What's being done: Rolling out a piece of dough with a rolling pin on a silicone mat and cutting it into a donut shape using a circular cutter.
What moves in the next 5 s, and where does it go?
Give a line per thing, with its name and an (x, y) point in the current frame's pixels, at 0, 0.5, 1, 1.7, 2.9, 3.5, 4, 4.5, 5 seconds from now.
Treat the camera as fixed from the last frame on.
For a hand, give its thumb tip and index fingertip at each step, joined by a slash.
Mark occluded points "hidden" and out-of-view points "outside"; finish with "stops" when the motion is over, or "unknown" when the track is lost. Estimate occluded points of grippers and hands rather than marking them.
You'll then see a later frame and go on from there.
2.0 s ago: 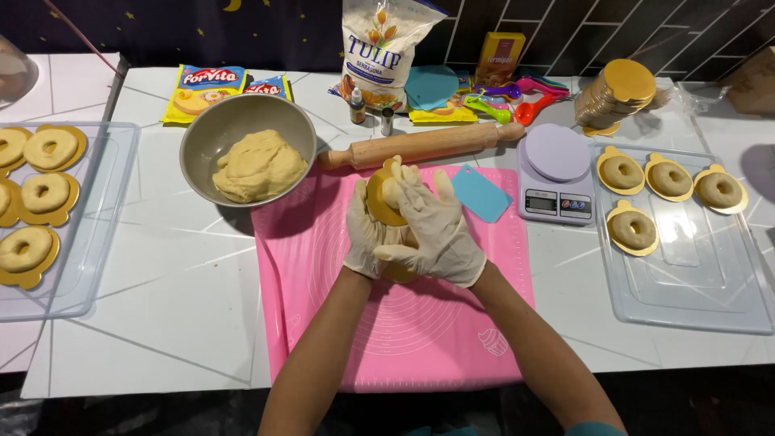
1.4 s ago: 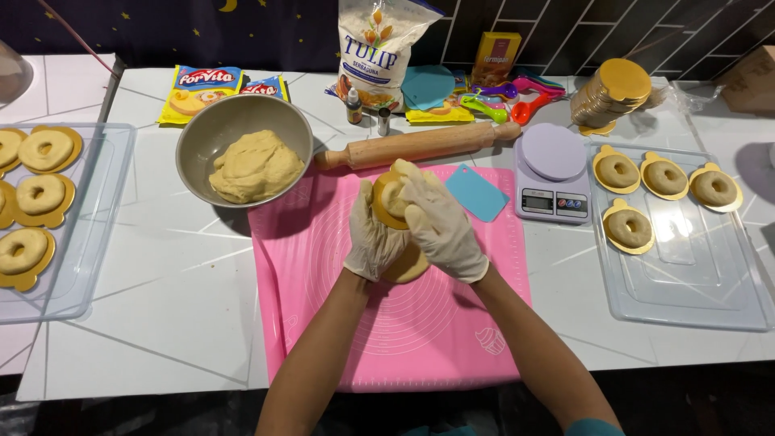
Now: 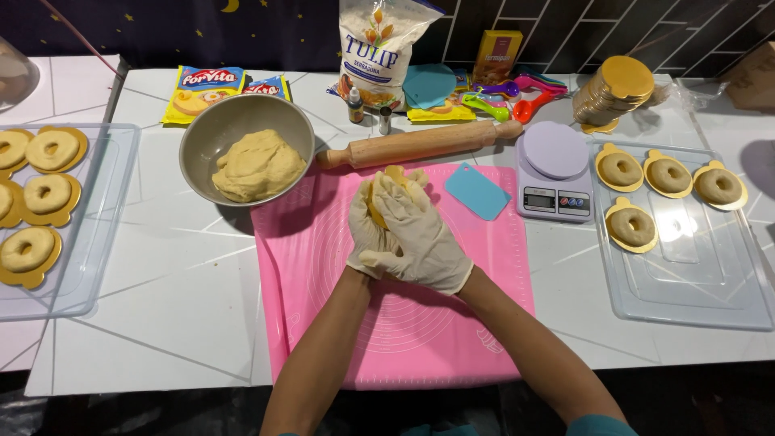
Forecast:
left hand: (369, 175)/(397, 169) (364, 180)/(392, 166) (371, 182)/(402, 172) (373, 177)/(405, 170) (348, 173)/(396, 160) (357, 175)/(398, 169) (363, 176)/(401, 169) (379, 182)/(408, 174) (359, 185)/(400, 174)
right hand: (363, 262)/(373, 190) (397, 227)/(424, 195) (402, 206)/(396, 176) (387, 216)/(373, 184) (396, 228)/(383, 201) (436, 192)/(396, 174) (425, 199)/(390, 189) (380, 232)/(383, 192) (381, 235)/(371, 195)

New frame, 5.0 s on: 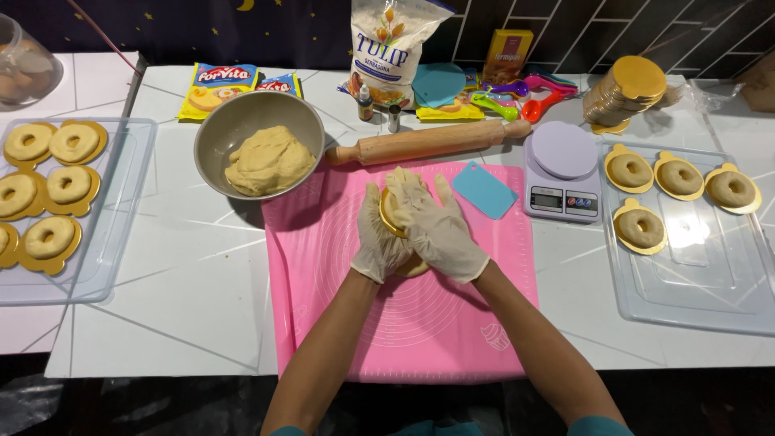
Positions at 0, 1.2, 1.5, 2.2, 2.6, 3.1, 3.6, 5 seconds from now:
dough donut on gold cardboard base: (394, 208) (389, 206) (396, 204) (401, 207) (371, 190) (369, 184) (369, 185) (360, 188)
small metal circular cutter: (394, 119) (394, 119) (394, 119) (394, 119) (394, 119) (393, 117) (391, 116) (379, 187)
left hand: (369, 180)/(409, 171) (354, 179)/(405, 167) (348, 180)/(407, 168) (357, 172)/(416, 168) (320, 171)/(376, 151) (322, 166)/(372, 149) (320, 168)/(373, 149) (314, 158)/(376, 148)
right hand: (390, 230)/(380, 190) (401, 226)/(390, 189) (378, 221)/(419, 174) (412, 218)/(436, 145) (445, 147)/(444, 135) (361, 100)/(410, 116) (380, 104)/(401, 110) (387, 189)/(398, 171)

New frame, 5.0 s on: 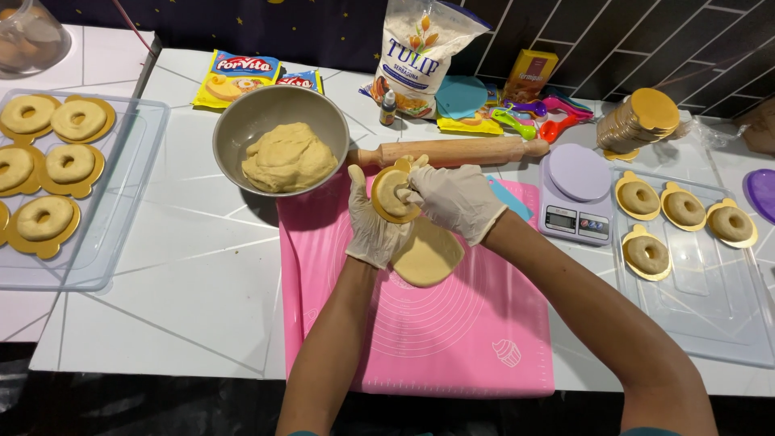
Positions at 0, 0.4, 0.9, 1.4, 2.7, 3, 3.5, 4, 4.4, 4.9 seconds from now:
dough donut on gold cardboard base: (394, 194) (393, 193) (392, 193) (392, 193) (394, 192) (389, 187) (386, 187) (400, 183) (416, 186) (589, 201)
small metal circular cutter: (403, 194) (403, 193) (404, 192) (405, 190) (404, 188) (433, 172) (440, 172) (436, 180) stops
left hand: (350, 160)/(413, 155) (352, 166)/(407, 156) (351, 166)/(408, 155) (350, 167)/(407, 155) (351, 157)/(406, 150) (346, 165)/(394, 153) (343, 166)/(387, 147) (362, 162)/(390, 143) (380, 161)/(399, 144) (345, 161)/(368, 139)
right hand: (411, 197)/(423, 180) (410, 200)/(429, 188) (398, 192)/(420, 188) (396, 190)/(421, 188) (402, 187)/(409, 177) (442, 162)/(449, 156) (423, 180)/(432, 173) (424, 191)/(424, 201) (440, 203)/(433, 208) (612, 214)/(606, 212)

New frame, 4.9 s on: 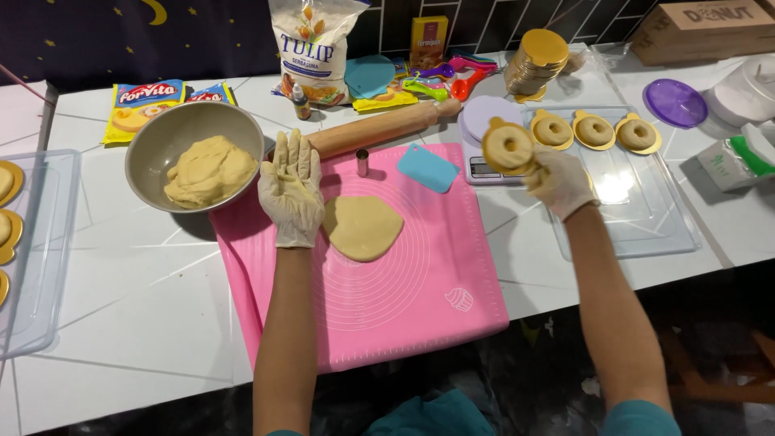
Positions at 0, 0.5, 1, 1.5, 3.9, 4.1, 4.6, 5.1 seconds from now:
dough donut on gold cardboard base: (509, 147) (622, 177) (611, 177) stops
small metal circular cutter: (362, 162) (362, 162) (362, 162) (362, 162) (362, 162) (362, 162) (372, 159) (387, 200)
left hand: (261, 162)/(281, 136) (262, 161)/(277, 137) (260, 160)/(275, 137) (262, 162)/(277, 139) (261, 158)/(279, 140) (263, 156)/(280, 141) (343, 165)/(352, 169) (389, 187)/(386, 198)
right hand: (532, 153)/(527, 153) (642, 213)/(639, 197) (638, 194)/(639, 193) (669, 166)/(678, 156) (508, 101)/(498, 104) (353, 138)/(369, 123) (370, 154)/(382, 146) (383, 206)/(386, 188)

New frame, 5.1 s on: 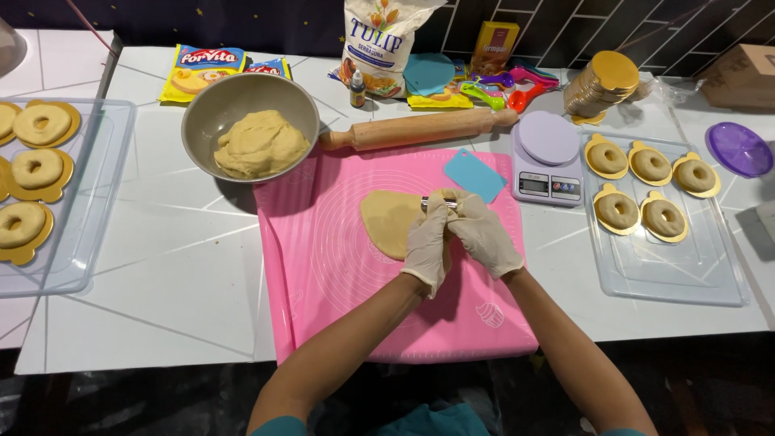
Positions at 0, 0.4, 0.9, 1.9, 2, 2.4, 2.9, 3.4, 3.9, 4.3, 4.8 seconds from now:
small metal circular cutter: (436, 205) (438, 208) (440, 198) (398, 111) stops
left hand: (443, 192)/(433, 203) (435, 191)/(429, 198) (430, 195)/(424, 200) (331, 157)/(330, 148) (335, 158)/(333, 146) (335, 157)/(336, 145) (334, 159)/(336, 146) (336, 157)/(337, 146) (333, 156)/(334, 147) (331, 156)/(332, 146) (322, 158)/(323, 154)
right hand: (437, 211)/(442, 194) (421, 218)/(422, 185) (443, 206)/(439, 196) (401, 113)/(404, 117) (394, 112)/(398, 114) (398, 110)/(398, 111) (414, 94)/(415, 100) (394, 202)/(401, 179) (423, 148)/(435, 137) (415, 148)/(424, 121) (383, 192)/(400, 143)

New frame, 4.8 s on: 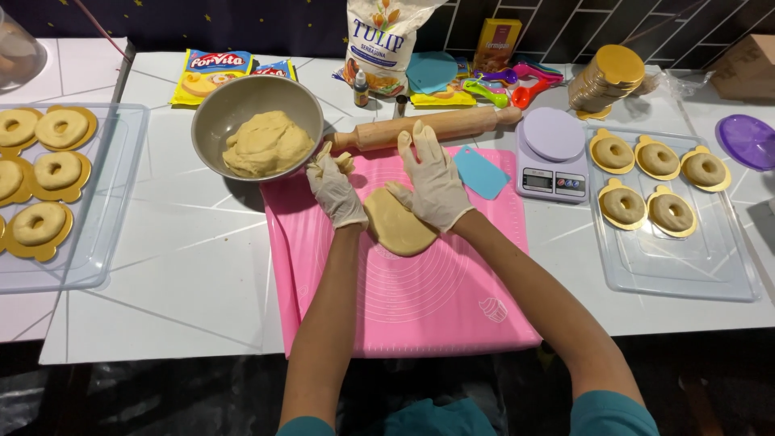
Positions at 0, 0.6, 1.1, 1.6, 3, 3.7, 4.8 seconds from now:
rolled piece of dough: (398, 222) (399, 226) (403, 223) (419, 224) (419, 209) (407, 204) (415, 220)
right hand: (387, 186)/(403, 137) (370, 219)/(362, 190) (387, 194)/(389, 191) (438, 171)/(437, 169) (404, 160)/(410, 121) (383, 235)/(395, 206) (403, 157)/(406, 123)

